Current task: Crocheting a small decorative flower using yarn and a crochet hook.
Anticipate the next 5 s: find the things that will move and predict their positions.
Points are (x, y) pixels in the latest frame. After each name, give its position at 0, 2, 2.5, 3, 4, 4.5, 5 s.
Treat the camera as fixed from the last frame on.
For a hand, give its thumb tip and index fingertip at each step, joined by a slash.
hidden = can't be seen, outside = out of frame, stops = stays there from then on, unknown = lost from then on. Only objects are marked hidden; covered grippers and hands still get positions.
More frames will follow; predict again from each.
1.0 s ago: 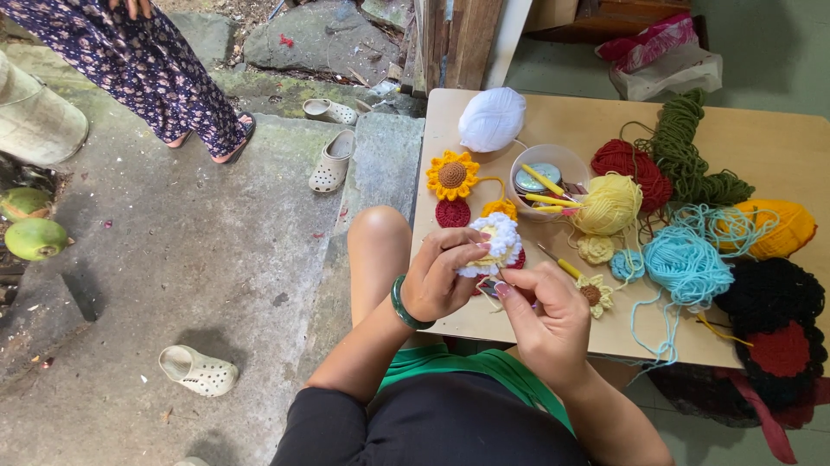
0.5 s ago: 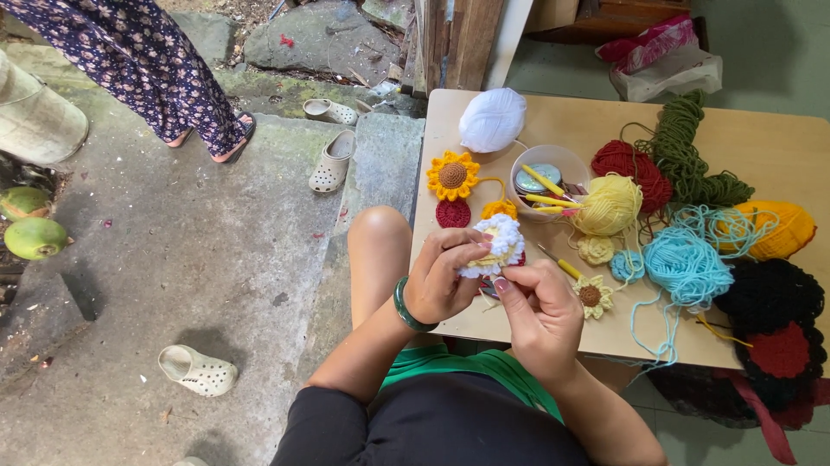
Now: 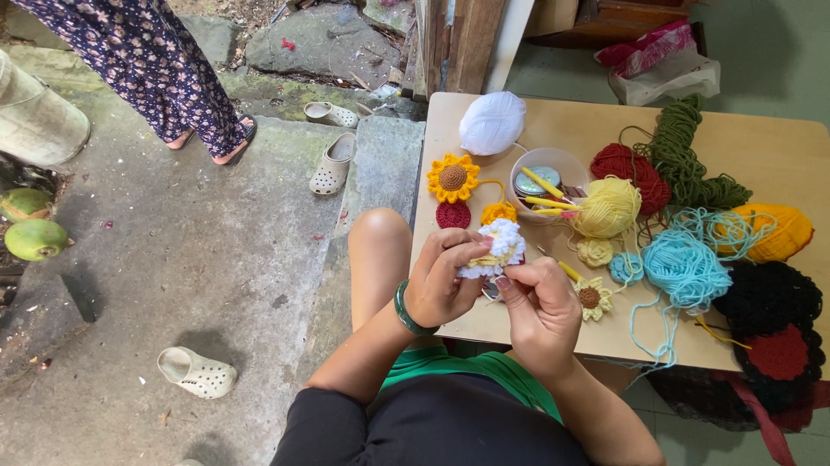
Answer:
white and yellow crochet flower: (495, 250) (498, 300) (502, 296) (496, 267) (484, 282) (486, 254) (479, 277)
left hand: (482, 255)/(487, 244) (481, 285)/(500, 291) (484, 284)/(495, 284) (485, 264)/(459, 235) (482, 276)/(490, 261) (477, 263)/(485, 251) (483, 293)/(472, 270)

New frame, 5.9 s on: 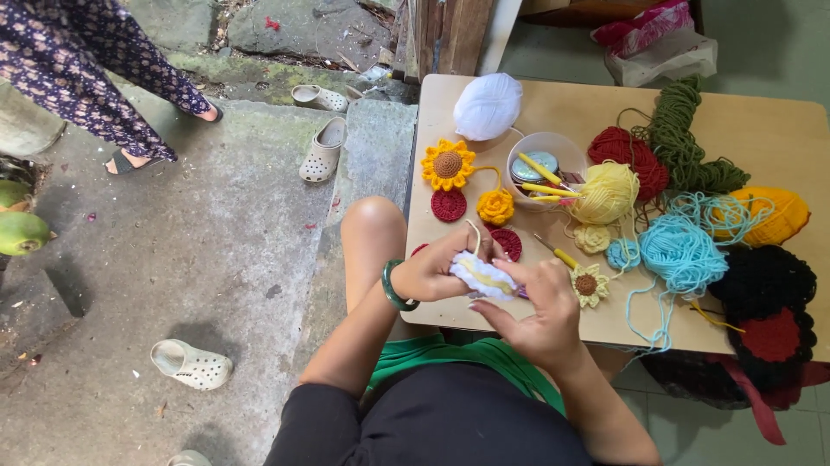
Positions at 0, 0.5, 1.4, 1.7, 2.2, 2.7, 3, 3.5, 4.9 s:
white and yellow crochet flower: (484, 277) (514, 274) (508, 274) (496, 232) (487, 228) (487, 228) (485, 220) (491, 242) (491, 245)
left hand: (484, 284)/(484, 265) (488, 272)/(497, 247) (496, 271)/(496, 236) (490, 236)/(484, 194) (479, 233)/(490, 210) (473, 240)/(486, 207) (462, 222)/(483, 200) (458, 246)/(485, 222) (476, 259)/(473, 255)
right hand: (474, 302)/(500, 262) (509, 282)/(534, 288) (513, 272)/(516, 270) (501, 210)/(497, 213) (493, 211)/(493, 216) (499, 231)/(498, 228) (524, 232)/(520, 221) (529, 294)/(550, 238) (503, 260)/(503, 267)

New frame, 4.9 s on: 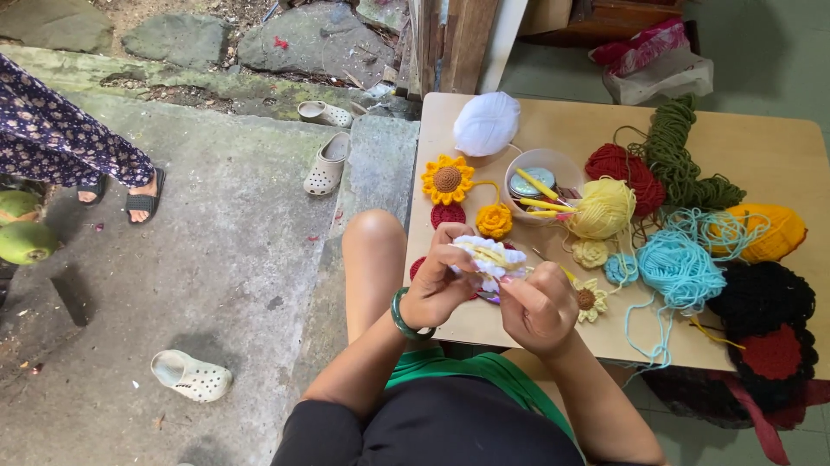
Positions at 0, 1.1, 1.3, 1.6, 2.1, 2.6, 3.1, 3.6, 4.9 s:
white and yellow crochet flower: (490, 258) (459, 237) (461, 238) (462, 242) (465, 245) (469, 246) (472, 252) (474, 256) (476, 260)
metal yarn needle: hidden (510, 253) (486, 251) (487, 249) (490, 251) (491, 250) (491, 251) (493, 256) (494, 260)
left hand: (476, 272)/(473, 268) (453, 241)/(452, 239) (456, 247)/(455, 247) (458, 250)/(456, 249) (460, 252)/(460, 249) (466, 255)/(464, 249) (467, 260)/(467, 250) stops
right hand: (502, 273)/(502, 280) (524, 258)/(512, 251) (506, 258)/(488, 255) (514, 251)/(491, 250) (523, 254)/(495, 253) (525, 251)/(496, 252) (527, 241)/(500, 251) (515, 238)/(499, 253) (510, 240)/(502, 252)

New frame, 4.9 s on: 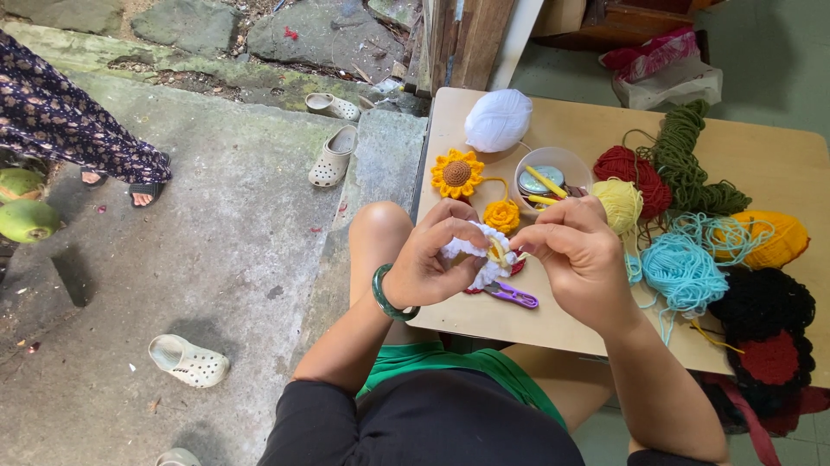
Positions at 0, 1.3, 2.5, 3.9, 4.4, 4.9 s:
white and yellow crochet flower: (489, 252) (490, 262) (521, 288) (451, 231) (453, 229) (463, 234)
metal yarn needle: (507, 252) hidden (529, 321) hidden hidden hidden
left hand: (482, 256)/(485, 244) (483, 264)/(482, 243) (507, 305)/(510, 293) (447, 243)/(441, 250) (449, 239)/(434, 244) (448, 245)/(446, 236)
right hand: (523, 233)/(515, 245) (498, 286)/(558, 234) (536, 342)/(527, 340) unknown

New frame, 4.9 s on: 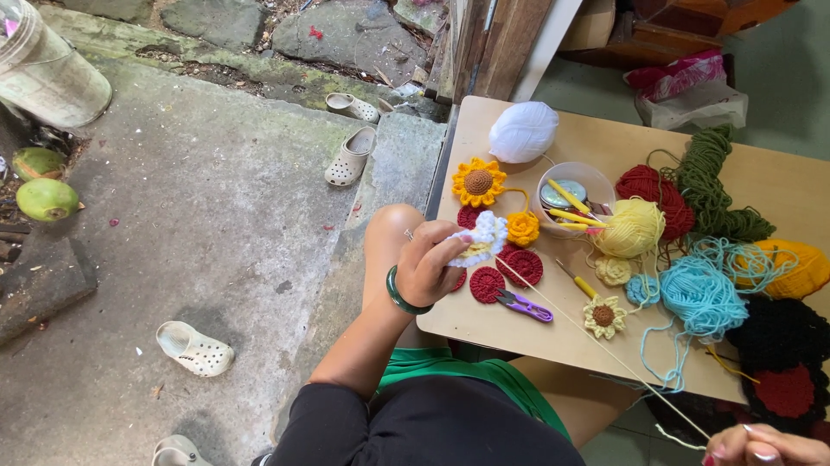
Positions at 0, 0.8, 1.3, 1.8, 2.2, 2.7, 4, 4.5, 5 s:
white and yellow crochet flower: (480, 242) (491, 255) (493, 254) (493, 254) (497, 256) (499, 259) (506, 300) stops
left hand: (464, 251)/(464, 243) (473, 266)/(477, 257) (472, 268)/(478, 257) (468, 269)/(476, 257) (473, 281)/(478, 261) (479, 286)/(478, 266) (488, 282)/(508, 294) (488, 289)/(513, 296) (487, 286)/(515, 295)
right hand: (744, 440)/(712, 450) (522, 289)/(517, 276) (512, 293)/(510, 274) (510, 289)/(509, 276) (506, 289)/(507, 284) (502, 291)/(505, 287) (721, 165)/(704, 170) unknown

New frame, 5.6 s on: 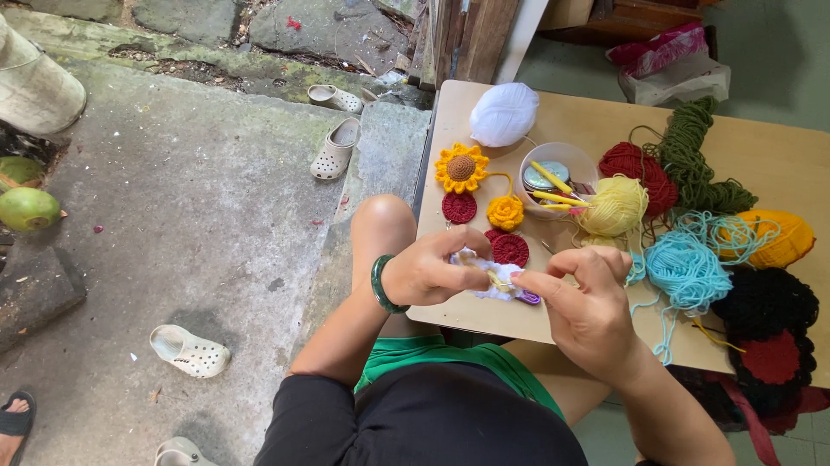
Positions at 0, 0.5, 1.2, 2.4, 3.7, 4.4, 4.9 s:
metal yarn needle: (510, 282) (507, 282) (506, 286) (506, 285) (504, 288) (504, 290) (490, 294)
left hand: (480, 275)/(493, 287) (481, 281)/(488, 293) (484, 285)/(491, 298) (484, 284)/(486, 299) (488, 286)/(483, 302) (484, 279)/(490, 302) (482, 270)/(492, 288)
right hand: (548, 272)/(518, 280) (545, 272)/(514, 280) (537, 274)/(513, 287) (530, 271)/(511, 281) (547, 275)/(511, 294) (530, 273)/(508, 285) (520, 287)/(526, 275)

